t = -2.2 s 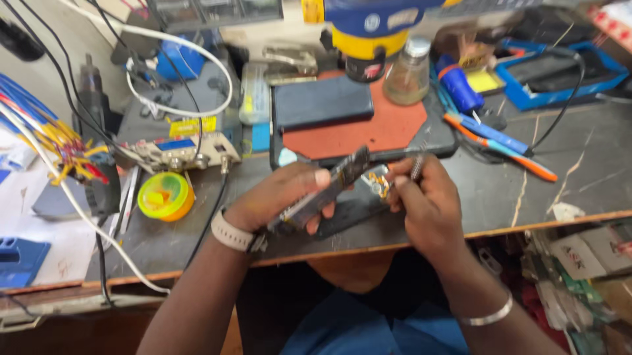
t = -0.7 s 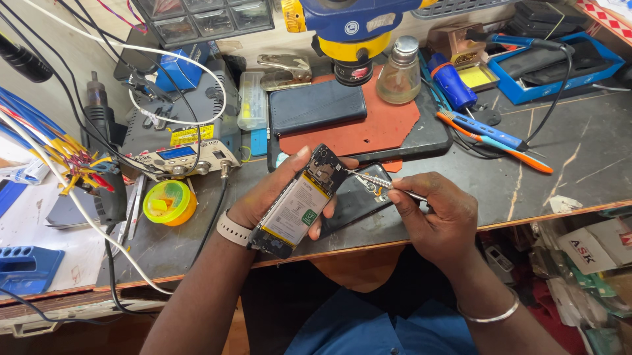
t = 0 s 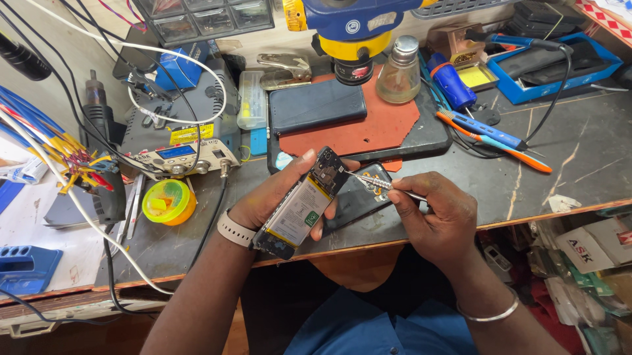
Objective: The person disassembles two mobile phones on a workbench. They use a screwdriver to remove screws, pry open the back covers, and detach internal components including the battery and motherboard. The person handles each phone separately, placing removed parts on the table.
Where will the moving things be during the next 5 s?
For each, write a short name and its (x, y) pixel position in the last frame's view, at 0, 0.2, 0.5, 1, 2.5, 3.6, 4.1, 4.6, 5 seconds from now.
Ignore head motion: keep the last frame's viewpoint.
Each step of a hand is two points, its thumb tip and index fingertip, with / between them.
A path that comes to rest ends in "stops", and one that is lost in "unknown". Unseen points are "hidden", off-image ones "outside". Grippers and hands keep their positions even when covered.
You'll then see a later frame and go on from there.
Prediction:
opened black smartphone: (301, 203) (302, 204) (302, 205) (304, 205) (309, 204) (308, 208) (294, 188) (301, 187) (307, 192)
silver precision screwdriver: (387, 185) (388, 186) (387, 186) (385, 184) (352, 175) (363, 175) (381, 173) (425, 183) (433, 192)
black phone back cover: (357, 198) (357, 198) (357, 198) (357, 198) (357, 198) (357, 198) (357, 198) (379, 205) (406, 211)
black motherboard cover plate: (330, 169) (331, 170) (330, 170) (332, 171) (339, 166) (346, 162) (350, 191) (393, 190) (406, 192)
white and yellow phone battery: (297, 211) (299, 212) (299, 212) (301, 213) hidden hidden (291, 198) (299, 197) (304, 203)
left hand: (309, 148)/(356, 169) (312, 149)/(357, 169) (312, 149)/(357, 170) (315, 152)/(357, 171) (323, 160)/(347, 175) (329, 168)/(346, 169) (285, 138)/(326, 156) (291, 139)/(333, 155) (298, 143)/(341, 164)
right hand: (390, 191)/(398, 184) (391, 192)/(398, 185) (392, 190)/(398, 186) (389, 192)/(396, 184) (333, 186)/(345, 144) (361, 165)/(360, 144) (360, 183)/(369, 156) (426, 195)/(429, 182) (427, 233)/(432, 194)

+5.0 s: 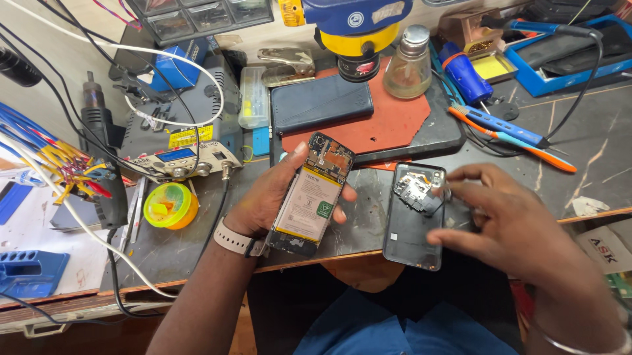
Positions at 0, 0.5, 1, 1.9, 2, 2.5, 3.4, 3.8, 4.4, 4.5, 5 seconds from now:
opened black smartphone: (311, 195) (302, 183) (322, 224) (334, 221) (333, 221) (317, 210) (320, 210) (323, 210) (319, 208) stops
silver precision screwdriver: (445, 193) (425, 193) (400, 194) (369, 196) (369, 194) (435, 158) (450, 197) stops
black phone back cover: (416, 216) (366, 201) (368, 187) stops
black motherboard cover plate: (416, 193) (381, 186) (368, 183) stops
white and yellow phone battery: (308, 206) (299, 193) (323, 234) (334, 233) (333, 233) (320, 218) (322, 217) (327, 218) (322, 216) stops
left hand: (300, 144)/(347, 165) (284, 129)/(336, 147) (284, 181)/(342, 179) (301, 186)/(359, 194) (296, 184)/(356, 189) (266, 181)/(324, 166) (268, 187)/(323, 167) (270, 187)/(330, 170) (264, 185)/(321, 163) stops
right hand: (439, 237)/(444, 195) (374, 227)/(381, 211) (382, 212)/(390, 197) (353, 208)/(362, 195) (360, 204)/(372, 190) (449, 165)/(449, 158) (337, 214)/(344, 193) (359, 205)/(359, 191) (355, 258)/(356, 240) (355, 257)/(357, 236) (350, 253)/(356, 236)

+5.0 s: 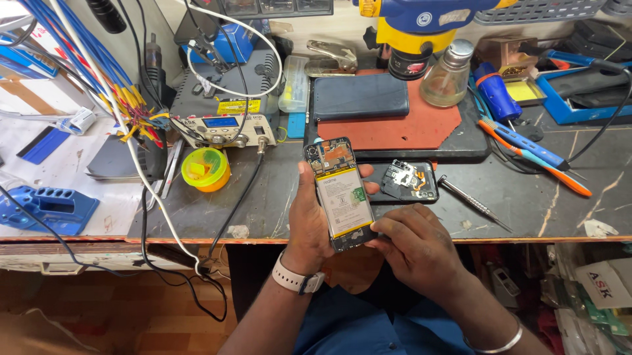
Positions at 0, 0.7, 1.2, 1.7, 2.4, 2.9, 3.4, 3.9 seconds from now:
opened black smartphone: (341, 194) (339, 195) (344, 198) (346, 203) (353, 203) (353, 202) (352, 202) (345, 202)
white and yellow phone battery: (344, 202) (342, 202) (346, 205) (347, 210) (354, 211) (354, 210) (353, 210) (348, 209)
left hand: (295, 166)/(349, 156) (293, 167)/(348, 156) (299, 165)/(355, 158) (305, 165)/(362, 165) (314, 165)/(367, 165) (314, 164)/(367, 165) (312, 165)/(365, 164) (298, 173)/(358, 164)
right hand: (368, 242)/(377, 226) (370, 247)/(380, 223) (366, 252)/(380, 232) (373, 255)/(387, 236) (378, 259)/(384, 243) (377, 253)/(384, 243) (376, 252)/(385, 239) (382, 218)/(380, 211)

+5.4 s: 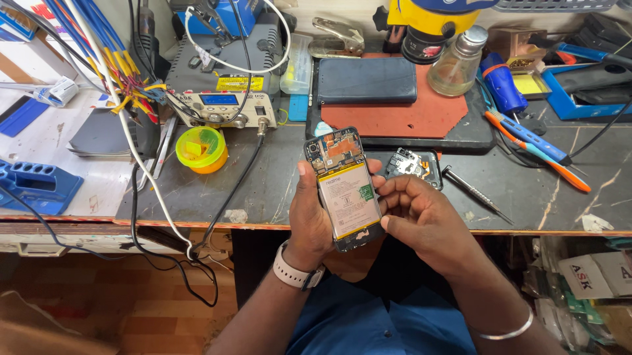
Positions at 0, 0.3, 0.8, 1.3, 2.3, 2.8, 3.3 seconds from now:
opened black smartphone: (345, 189) (347, 195) (349, 196) (346, 187) (350, 190) (370, 172) (349, 187)
white and yellow phone battery: (349, 200) (353, 207) (353, 207) (351, 197) (351, 200) (367, 183) (352, 198)
left hand: (294, 165)/(357, 152) (301, 176)/(367, 164) (300, 173)/(369, 165) (302, 160)/(364, 155) (307, 153)/(373, 166) (333, 166)/(385, 176) (339, 172)/(373, 181)
right hand: (384, 223)/(377, 193) (385, 224)/(375, 195) (389, 228)/(374, 191) (368, 199)/(380, 190) (370, 204)/(387, 212) (385, 184)/(388, 194) (372, 198)/(383, 206)

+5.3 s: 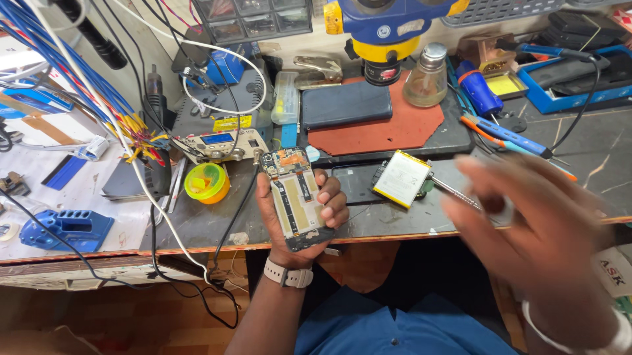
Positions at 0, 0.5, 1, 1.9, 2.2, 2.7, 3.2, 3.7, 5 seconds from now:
opened black smartphone: (297, 199) (295, 200) (297, 202) (324, 189) (325, 189) (334, 193) (344, 198) (343, 202) (332, 182)
left hand: (256, 175)/(318, 183) (254, 179)/(318, 185) (255, 181)/(323, 186) (278, 180)/(342, 152) (278, 179)/(341, 152) (293, 169)/(359, 160) (319, 179)/(361, 184) (324, 183)/(359, 190) (297, 184)/(344, 169)

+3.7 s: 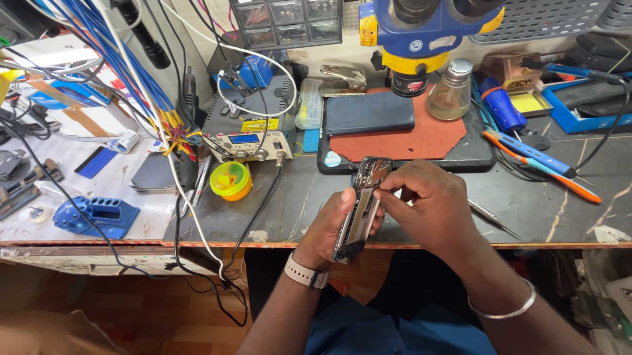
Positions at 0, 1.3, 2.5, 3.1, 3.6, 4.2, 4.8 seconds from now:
opened black smartphone: (361, 209) (354, 188) (368, 198) (372, 208) (404, 187) (402, 190) (402, 197)
left hand: (345, 189)/(378, 199) (320, 189)/(365, 177) (361, 209)/(373, 169) (368, 210)/(355, 175) (392, 180)/(363, 168) (405, 182)/(394, 173) (411, 189)/(404, 177)
right hand: (379, 195)/(387, 188) (351, 234)/(371, 196) (381, 240)/(377, 212) (393, 238)/(378, 211) (451, 199)/(397, 196) (443, 204)/(397, 204) (435, 220)/(397, 202)

